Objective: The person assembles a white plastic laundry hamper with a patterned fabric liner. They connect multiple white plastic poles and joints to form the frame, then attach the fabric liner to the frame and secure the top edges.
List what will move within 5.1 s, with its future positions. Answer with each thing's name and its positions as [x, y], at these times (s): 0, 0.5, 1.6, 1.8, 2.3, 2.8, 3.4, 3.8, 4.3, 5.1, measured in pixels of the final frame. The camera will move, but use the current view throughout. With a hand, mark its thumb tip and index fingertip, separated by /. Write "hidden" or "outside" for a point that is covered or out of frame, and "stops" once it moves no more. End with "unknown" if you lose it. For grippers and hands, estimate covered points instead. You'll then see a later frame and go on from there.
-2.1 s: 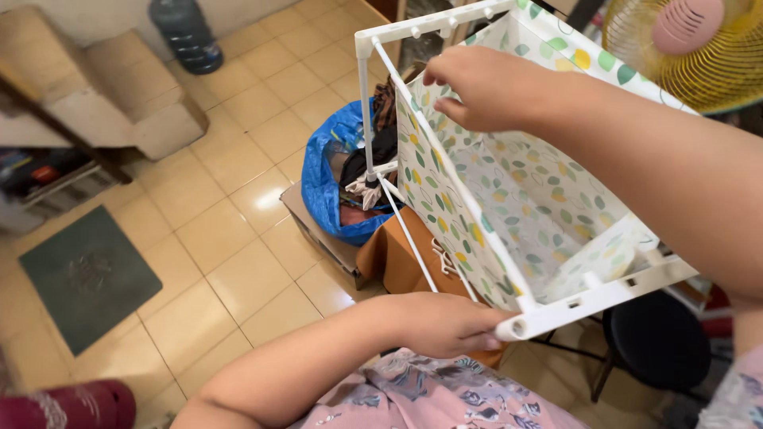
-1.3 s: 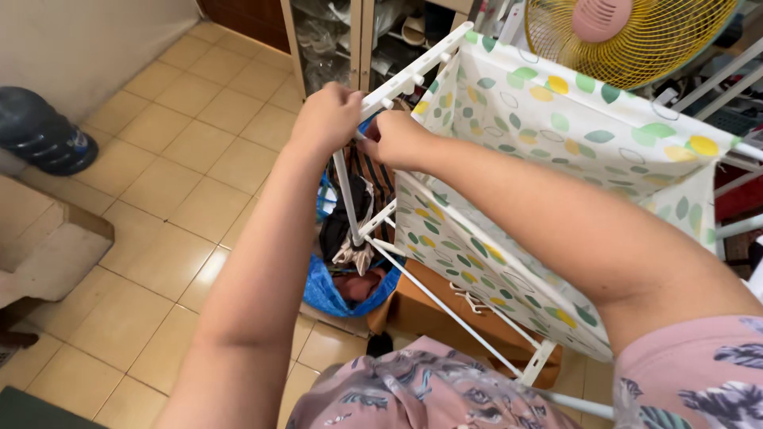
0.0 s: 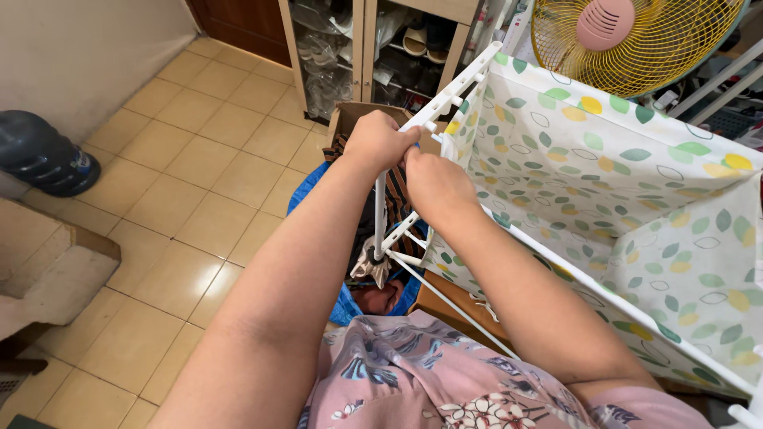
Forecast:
white plastic hamper frame: [446, 95] [448, 95] [459, 98] [433, 93] [434, 103] [433, 103] [415, 112] [411, 119] [395, 127] [386, 134]
leaf-patterned fabric liner: [584, 214] [599, 220] [602, 223] [592, 211] [593, 215] [599, 206] [594, 204] [595, 212] [551, 220] [536, 226]
white plastic pole: [578, 281] [598, 297] [631, 304] [632, 298] [634, 284] [509, 123] [634, 166] [624, 220] [440, 199] [440, 199]
white plastic pole: [629, 110] [629, 110] [652, 117] [630, 118] [638, 117] [643, 123] [629, 107] [627, 111] [604, 130] [630, 149]
left hand: [418, 130]/[401, 150] [428, 126]/[404, 150] [422, 128]/[395, 151] [410, 130]/[384, 155] [409, 138]/[396, 159] [431, 138]/[413, 102] [439, 122]/[435, 102] [443, 122]/[445, 95] [441, 77]/[441, 54] [437, 72]/[442, 44]
right hand: [415, 166]/[416, 164] [413, 176]/[418, 170] [430, 173]/[434, 186] [473, 168]/[475, 189] [470, 178]/[459, 154] [488, 167]/[477, 142] [440, 189]/[407, 162] [453, 177]/[450, 164] [456, 73]/[458, 64] [442, 74]/[447, 91]

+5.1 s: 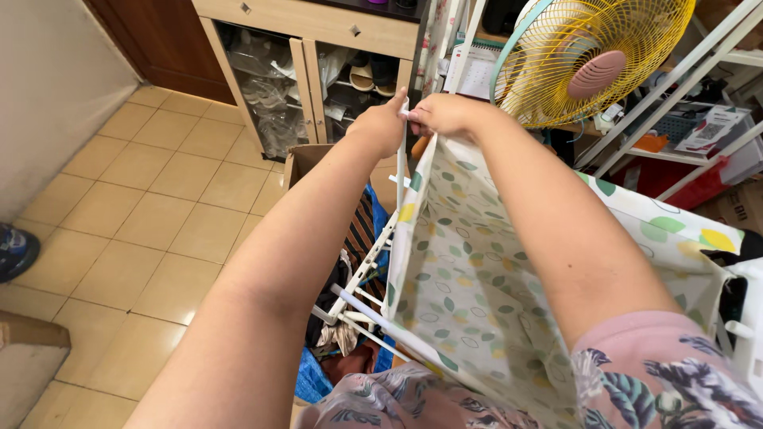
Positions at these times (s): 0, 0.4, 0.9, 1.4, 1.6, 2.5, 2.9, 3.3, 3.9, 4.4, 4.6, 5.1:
white plastic hamper frame: [354, 186] [350, 191] [349, 171] [352, 166] [371, 225] [345, 187] [328, 221] [300, 241] [211, 274] [66, 352] [41, 386] [91, 408]
leaf-patterned fabric liner: [519, 268] [525, 269] [522, 269] [518, 273] [516, 267] [513, 274] [517, 281] [507, 305] [460, 356] [369, 305] [340, 306] [313, 315]
white plastic pole: [441, 360] [441, 360] [441, 360] [441, 360] [441, 360] [441, 360] [441, 360] [441, 360] outside outside outside outside
white plastic pole: [602, 188] [589, 175] [647, 184] [583, 172] [586, 163] [400, 112] [587, 177] [577, 175] [523, 183] [342, 115] [299, 124] [323, 152]
left hand: [401, 117]/[403, 87] [404, 112]/[408, 76] [394, 104]/[395, 72] [397, 96]/[392, 66] [397, 90]/[392, 54] [382, 130]/[393, 92] [382, 138]/[390, 99] [360, 139]/[360, 99] [270, 138]/[263, 93] [61, 175]/[22, 136] [3, 204]/outside [40, 256]/[2, 216]
right hand: [406, 118]/[414, 134] [415, 122]/[420, 124] [409, 112]/[420, 115] [414, 104]/[417, 100] [408, 102]/[421, 104] [398, 119]/[419, 129] [401, 129]/[416, 127] [388, 142]/[393, 141] [295, 146]/[317, 147] [97, 172]/[131, 172] [58, 199]/[89, 195] [26, 249]/[83, 260]

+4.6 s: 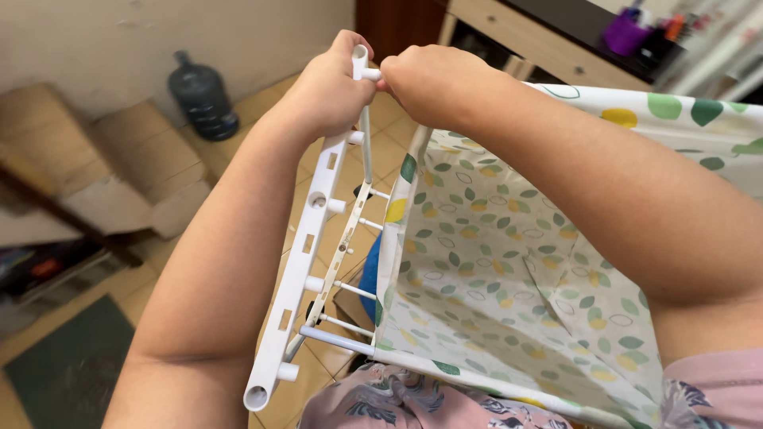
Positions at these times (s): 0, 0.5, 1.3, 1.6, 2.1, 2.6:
white plastic hamper frame: [318, 203] [328, 235] [322, 249] [317, 250] [317, 257] [319, 261]
leaf-patterned fabric liner: [531, 256] [502, 253] [491, 251] [490, 255] [492, 247] [485, 253]
white plastic pole: [459, 375] [460, 364] [418, 334] [411, 330] stops
white plastic pole: [590, 98] [595, 127] [546, 141] [524, 153] [359, 138] [366, 147]
left hand: [371, 83]/[364, 51] [359, 125]/[351, 92] [352, 121]/[355, 126] [350, 121]/[353, 128] [350, 120]/[355, 125] [356, 122]/[360, 133]
right hand: [398, 91]/[409, 98] [362, 115]/[377, 138] [359, 141]/[381, 151] [372, 152]/[380, 149] [358, 146]/[381, 156] [369, 154]/[377, 161]

